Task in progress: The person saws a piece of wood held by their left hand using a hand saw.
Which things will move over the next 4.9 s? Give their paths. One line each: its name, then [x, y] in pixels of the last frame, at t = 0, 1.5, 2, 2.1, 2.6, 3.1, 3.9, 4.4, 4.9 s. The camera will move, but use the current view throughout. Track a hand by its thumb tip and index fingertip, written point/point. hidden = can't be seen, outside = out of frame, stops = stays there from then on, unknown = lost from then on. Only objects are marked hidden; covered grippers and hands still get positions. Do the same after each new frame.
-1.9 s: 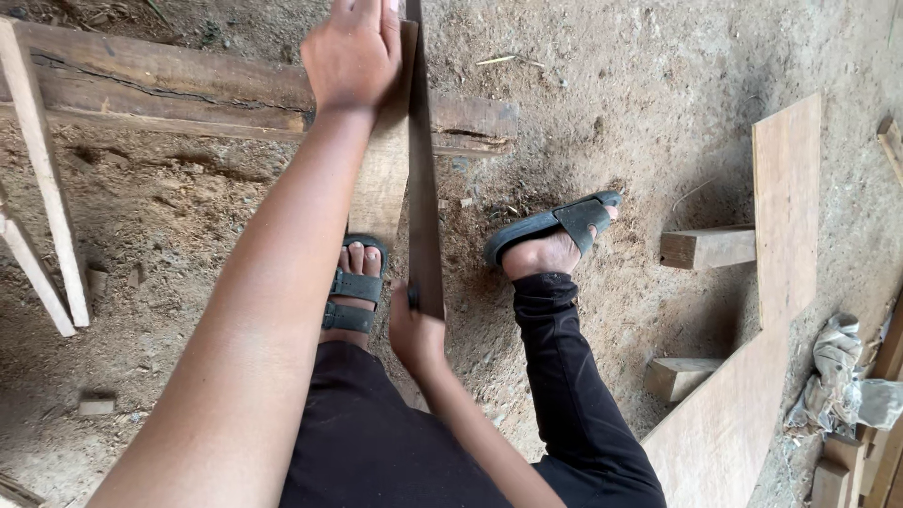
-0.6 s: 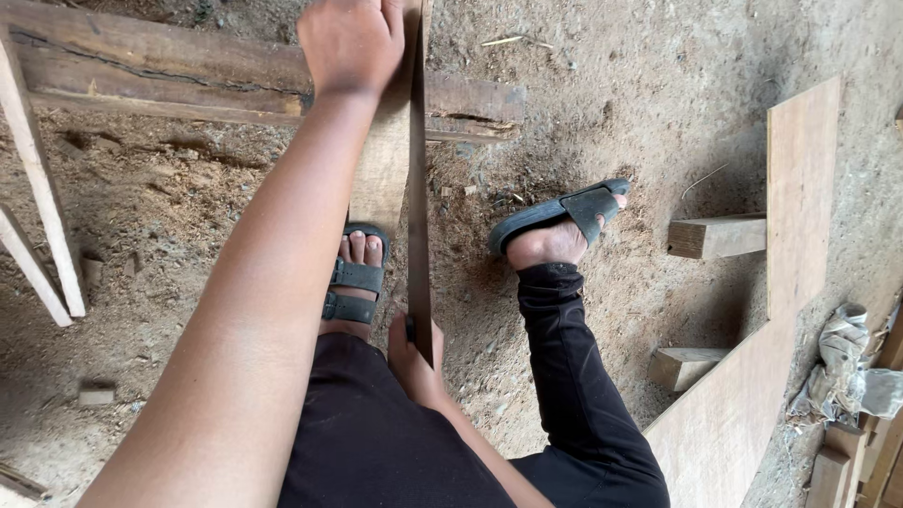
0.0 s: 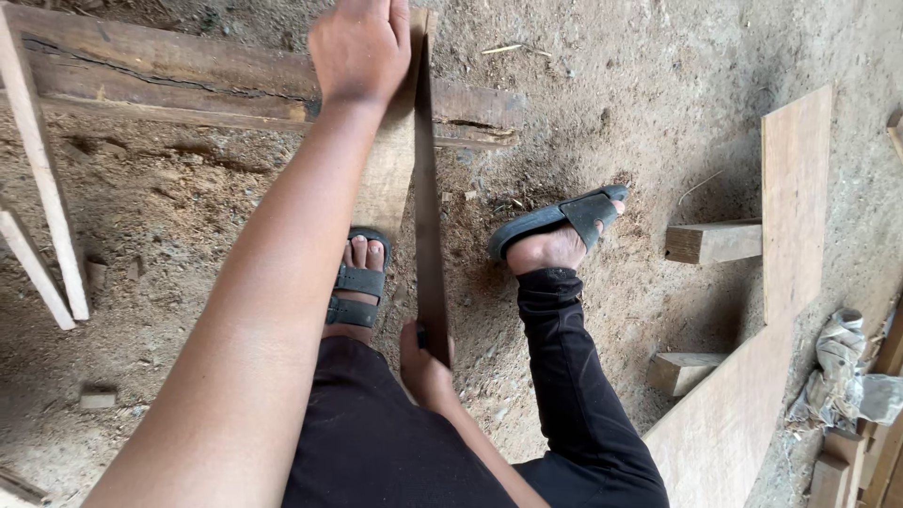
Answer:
hand saw with dark blade: [427, 212] [420, 170] [422, 136] [420, 173] [420, 163] [416, 164] [409, 217] [417, 255] [411, 254]
left hand: outside/[385, 19] outside/[384, 4] outside outside outside outside/[375, 1] outside/[371, 10] outside/[381, 25] outside/[373, 15]
right hand: [400, 326]/[403, 331] [395, 266]/[390, 285] [397, 236]/[400, 241] [391, 275]/[392, 287] [393, 257]/[389, 274] [393, 262]/[393, 277] [391, 316]/[393, 324] [393, 312]/[392, 322] [392, 333]/[393, 330]

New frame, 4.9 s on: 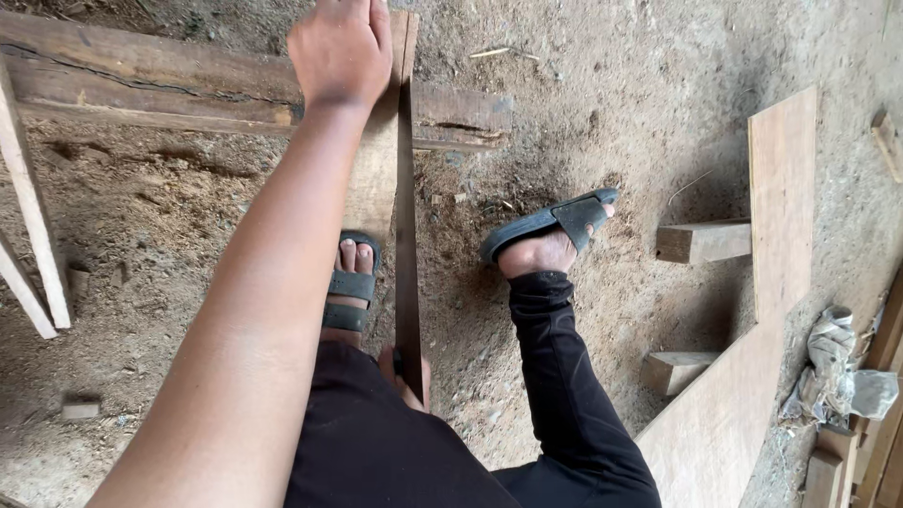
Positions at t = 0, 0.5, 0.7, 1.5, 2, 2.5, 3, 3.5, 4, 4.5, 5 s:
hand saw with dark blade: [406, 254] [404, 262] [409, 153] [400, 224] [395, 240] [392, 227] [388, 233] [397, 215] [392, 175] [396, 144] [394, 141]
narrow plywood piece: [377, 134] [377, 134] [372, 128] [376, 132] [374, 132] [371, 130] [363, 122] [372, 123] [361, 116] [362, 127] [362, 124]
left hand: outside/[364, 16] outside/[368, 21] outside/[360, 24] outside/[365, 0] outside/[363, 3] outside outside outside outside outside outside
right hand: [389, 333]/[389, 331] [382, 317]/[381, 338] [389, 253]/[386, 273] [379, 321]/[378, 329] [371, 312]/[374, 294] [379, 321]/[385, 296] [375, 323]/[383, 295] [376, 317]/[375, 322] [372, 277]/[370, 293] [381, 258]/[380, 269] [379, 254]/[377, 270]

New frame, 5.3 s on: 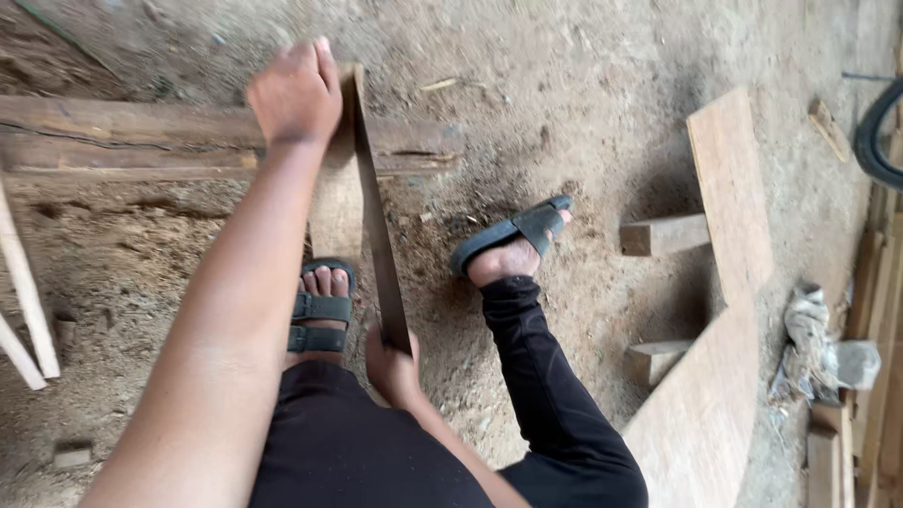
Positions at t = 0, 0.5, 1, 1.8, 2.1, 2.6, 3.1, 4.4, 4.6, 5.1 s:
hand saw with dark blade: [377, 233] [367, 190] [384, 247] [482, 259] [460, 294] [569, 270] [461, 244] [435, 216] [426, 213] [387, 139]
narrow plywood piece: [337, 169] [335, 176] [340, 176] [354, 228] [354, 228] [354, 228] [354, 228] [354, 228] [354, 228] [347, 121]
left hand: [317, 46]/[314, 75] [321, 52]/[316, 79] [321, 46]/[317, 72] [338, 96]/[313, 44] [407, 166]/[366, 119] [387, 273]/[343, 223] [330, 263]/[281, 225] [321, 76]/[277, 39] [326, 20]/[287, 11] outside/[334, 21]
right hand: [368, 327]/[367, 342] [366, 284]/[365, 296] [394, 335]/[396, 331] [458, 339]/[458, 342] [435, 351]/[436, 360] [478, 353]/[470, 354] [429, 321]/[422, 322] [418, 324]/[419, 334] [417, 328]/[415, 336] [389, 270]/[404, 231]

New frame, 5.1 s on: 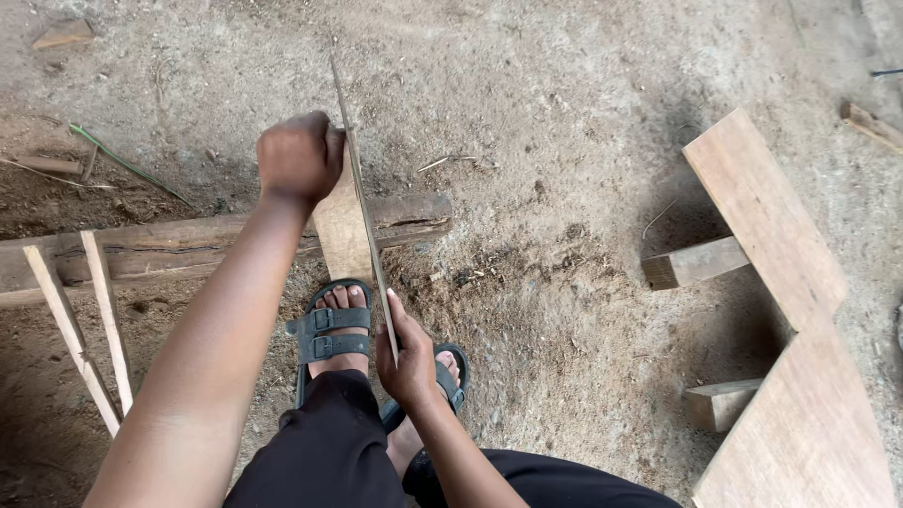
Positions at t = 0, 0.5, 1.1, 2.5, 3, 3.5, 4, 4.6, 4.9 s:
hand saw with dark blade: [365, 219] [358, 165] [356, 172] [360, 207] [367, 197] [375, 224] [388, 229] [384, 209] [390, 204]
narrow plywood piece: [340, 212] [345, 209] [346, 206] [344, 204] [347, 210] [348, 219] [360, 209] stops
left hand: [334, 127]/[321, 146] [329, 130]/[327, 147] [324, 128]/[325, 150] [328, 116]/[325, 144] [335, 116]/[326, 145] [340, 134]/[331, 165] [358, 121]/[348, 149] stops
right hand: [383, 324]/[391, 289] [372, 260]/[379, 227] [371, 262]/[378, 226] [378, 301]/[387, 267] [383, 306]/[388, 273] [390, 308]/[394, 293] [396, 323]/[398, 304] [393, 290]/[400, 255] [394, 289]/[394, 290]

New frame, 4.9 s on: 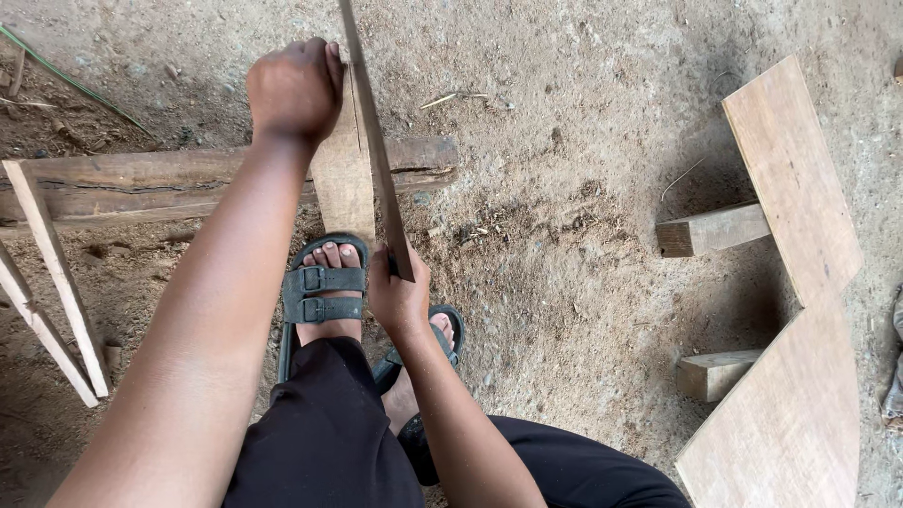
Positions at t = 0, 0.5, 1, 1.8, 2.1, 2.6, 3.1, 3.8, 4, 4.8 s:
hand saw with dark blade: [377, 148] [372, 145] [363, 160] [370, 165] [372, 175] [366, 192] [368, 215] [368, 195] [366, 208] [377, 195]
left hand: [332, 43]/[320, 73] [334, 44]/[323, 75] [331, 43]/[319, 70] [332, 42]/[321, 78] [319, 33]/[314, 62] [304, 29]/[307, 49] [315, 33]/[310, 67] [305, 30]/[303, 48] [307, 28]/[302, 60] [315, 29]/[304, 57]
right hand: [379, 248]/[378, 248] [377, 237]/[378, 232] [373, 263]/[380, 236] [374, 266]/[384, 233] [374, 257]/[377, 264] [379, 295]/[383, 262] [380, 319]/[386, 277] [382, 293]/[386, 278] [386, 313]/[393, 289] [391, 306]/[395, 313]

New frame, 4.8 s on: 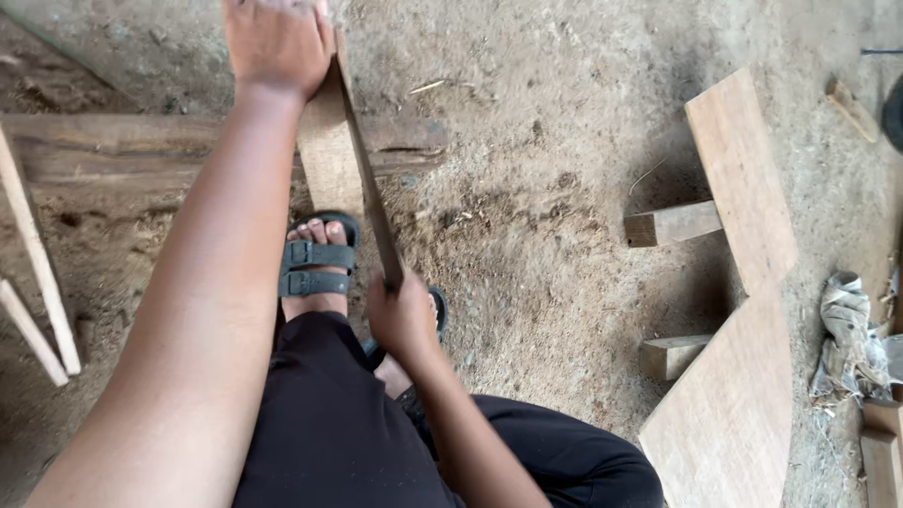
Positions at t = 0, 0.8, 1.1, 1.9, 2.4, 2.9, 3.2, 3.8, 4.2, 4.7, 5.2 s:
hand saw with dark blade: [367, 176] [370, 159] [369, 186] [382, 223] [375, 212] [372, 197] [379, 214] [373, 155] [628, 112] [580, 207] [572, 111]
narrow plywood piece: [325, 127] [335, 130] [331, 126] [329, 124] [326, 119] [328, 121] [326, 130] [331, 137] [327, 147] [425, 196] [461, 204]
left hand: [313, 2]/[297, 31] [328, 14]/[314, 53] [328, 12]/[314, 49] [323, 4]/[311, 49] outside/[310, 44] [323, 1]/[311, 45] [324, 6]/[312, 50] [326, 24]/[313, 45] [350, 98]/[323, 91] [354, 196]/[338, 189] [413, 307]/[414, 256]
right hand: [377, 288]/[380, 295] [374, 264]/[374, 277] [373, 287]/[378, 294] [384, 308]/[389, 310] [378, 306]/[386, 306] [378, 297]/[382, 305] [382, 305]/[391, 301] [376, 260]/[378, 278] [504, 209]/[485, 235] [509, 245]/[494, 242] [493, 181]/[492, 164]

